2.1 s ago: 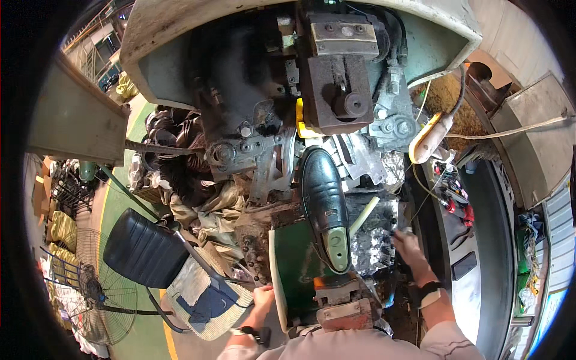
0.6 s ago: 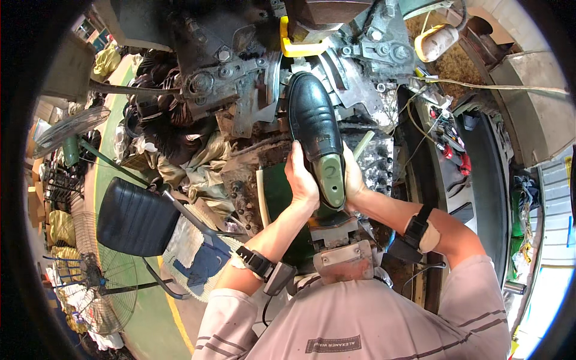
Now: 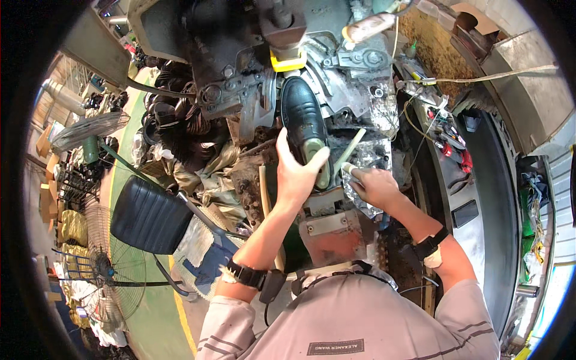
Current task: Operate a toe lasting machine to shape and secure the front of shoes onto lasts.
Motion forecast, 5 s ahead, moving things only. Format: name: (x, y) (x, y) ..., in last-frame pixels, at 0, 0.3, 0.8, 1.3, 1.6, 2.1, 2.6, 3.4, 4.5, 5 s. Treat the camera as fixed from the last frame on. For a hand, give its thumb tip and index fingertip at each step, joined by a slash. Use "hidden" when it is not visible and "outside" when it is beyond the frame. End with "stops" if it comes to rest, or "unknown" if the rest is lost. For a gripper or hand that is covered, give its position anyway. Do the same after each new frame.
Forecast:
black leather shoe on green last: (304, 124) (299, 128) (293, 132) (291, 131) (291, 131) (293, 131) (295, 132) (310, 132) (457, 271) (485, 329)
left hand: (322, 151)/(287, 131) (329, 152)/(285, 126) (322, 155)/(282, 129) (321, 155)/(282, 129) (322, 155)/(282, 130) (320, 156)/(282, 131) (323, 155)/(282, 130) (330, 155)/(290, 131) (259, 46)/(271, 38) (256, 53)/(266, 48)
right hand: (353, 184)/(354, 172) (352, 178)/(355, 172) (351, 175)/(349, 162) (351, 174)/(349, 163) (352, 174)/(349, 162) (352, 173)/(349, 162) (353, 173)/(350, 161) (349, 169)/(357, 148) (461, 279)/(464, 273) (488, 335)/(485, 332)

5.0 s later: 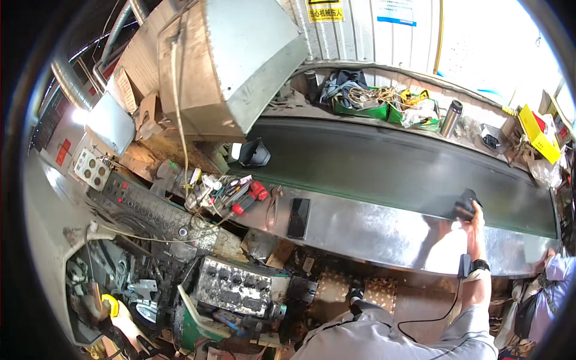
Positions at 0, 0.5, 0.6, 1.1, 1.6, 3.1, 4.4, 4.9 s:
black leather shoe on green last: (466, 205) (480, 200) (480, 200) (480, 200) (480, 200) hidden hidden hidden
black leather shoe upper: (253, 153) (253, 153) (253, 153) (265, 159) (331, 169) (361, 232) (334, 253) (203, 322)
green shoe last: hidden hidden hidden hidden hidden (354, 202) (353, 286) (232, 343)
left hand: (114, 301)/(114, 294) (182, 255)/(186, 251) (236, 212)/(236, 211) (269, 166)/(258, 160) (260, 154)/(257, 154) (359, 200)/(362, 205) (326, 220)/(317, 222) (157, 296)/(167, 300)
right hand: (476, 202)/(471, 204) (422, 201)/(425, 199) (382, 216)/(382, 211) (367, 210)/(373, 203) (345, 183)/(357, 176) (366, 275)/(365, 265) (350, 248)/(350, 247) (207, 311)/(211, 310)

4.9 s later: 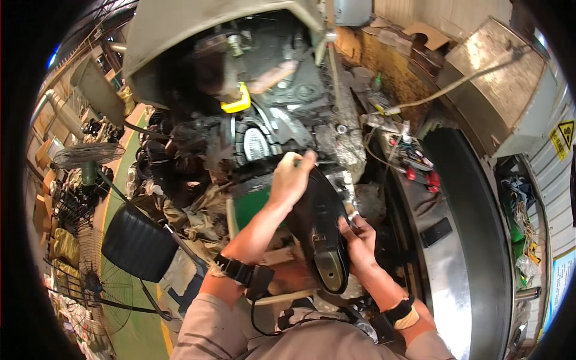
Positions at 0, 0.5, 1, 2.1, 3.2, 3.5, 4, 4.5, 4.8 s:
black leather shoe upper: (319, 220) (257, 169) (264, 166) stops
green shoe last: (329, 266) (255, 197) (261, 189) (264, 196) stops
left hand: (311, 155)/(305, 165) (239, 177)/(247, 181) (245, 174)/(252, 177) (247, 175)/(258, 174) (246, 175)/(257, 178) (246, 176)/(256, 177) (234, 186)/(242, 189) (245, 271)/(244, 269) (238, 257)/(237, 252)
right hand: (342, 220)/(340, 220) (278, 169)/(282, 162) (282, 164)/(287, 159) (283, 163)/(288, 159) (283, 165)/(289, 161) (283, 162)/(288, 159) (293, 168)/(297, 167) (352, 209)/(370, 202) (370, 211)/(376, 208)

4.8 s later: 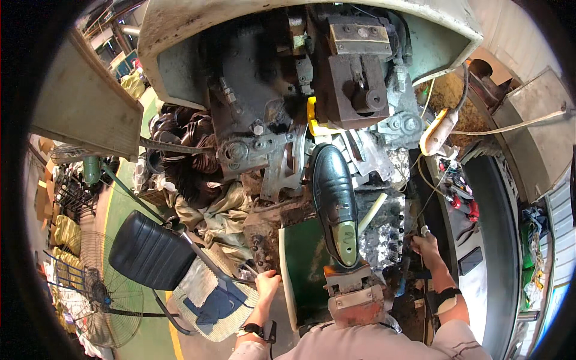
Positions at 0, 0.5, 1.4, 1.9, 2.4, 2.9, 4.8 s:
black leather shoe upper: (335, 196) (335, 196) (325, 193) (326, 193) (327, 194) (328, 194) (431, 289)
green shoe last: (347, 241) (347, 241) (343, 226) (343, 227) (344, 227) (344, 228) (444, 336)
left hand: (274, 277)/(272, 271) (266, 255)/(262, 244) (351, 223)/(317, 195) (351, 225)/(317, 197) unknown
right hand: (416, 237)/(420, 233) (416, 230)/(417, 225) (374, 237)/(377, 221) (376, 238)/(377, 231) (377, 236)/(378, 228) (380, 231)/(380, 221) (419, 343)/(452, 310)

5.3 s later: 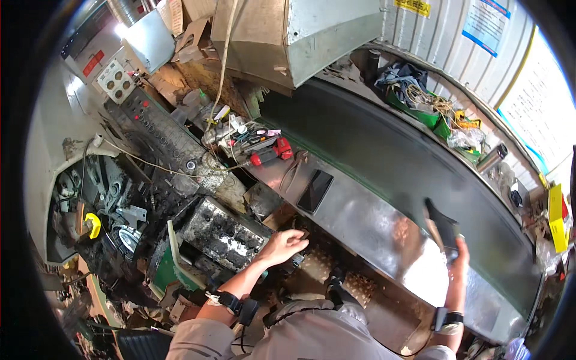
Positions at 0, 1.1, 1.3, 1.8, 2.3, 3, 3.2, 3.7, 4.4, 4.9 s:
black leather shoe upper: (443, 229) (483, 253) (483, 253) (483, 253) (483, 253) (483, 253) hidden hidden hidden hidden
left hand: (305, 244)/(300, 235) (248, 155)/(247, 155) (244, 149)/(244, 148) (241, 147)/(239, 145) (240, 148)/(237, 149) (227, 151)/(229, 153) (242, 208)/(245, 208) (158, 306)/(159, 304) (174, 281)/(175, 280) (151, 289)/(150, 287)
right hand: (461, 239)/(453, 236) (397, 263)/(396, 260) (398, 259)/(398, 255) (396, 269)/(402, 257) (398, 268)/(403, 256) (373, 220)/(374, 211) (292, 214)/(292, 188) (212, 233)/(210, 229) (194, 240)/(198, 238) (172, 252)/(173, 247)

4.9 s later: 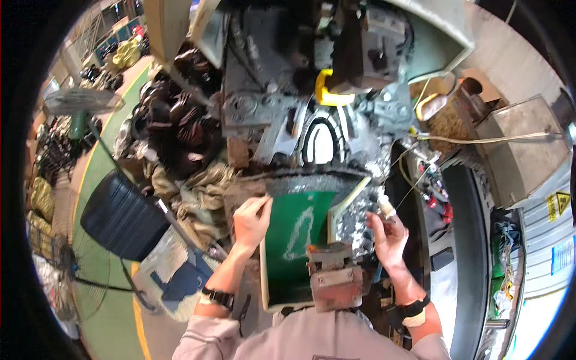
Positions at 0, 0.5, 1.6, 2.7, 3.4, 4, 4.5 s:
left hand: (260, 201)/(259, 198) (264, 207)/(262, 206) (270, 213)/(269, 212) (250, 189)/(249, 189) (233, 204)/(234, 202) (244, 234)/(245, 228) (337, 220)/(343, 206)
right hand: (377, 218)/(376, 213) (380, 220)/(379, 215) (385, 221)/(387, 216) (386, 223)/(387, 217) (387, 223)/(387, 219) (384, 220)/(384, 214) (358, 209)/(355, 195)

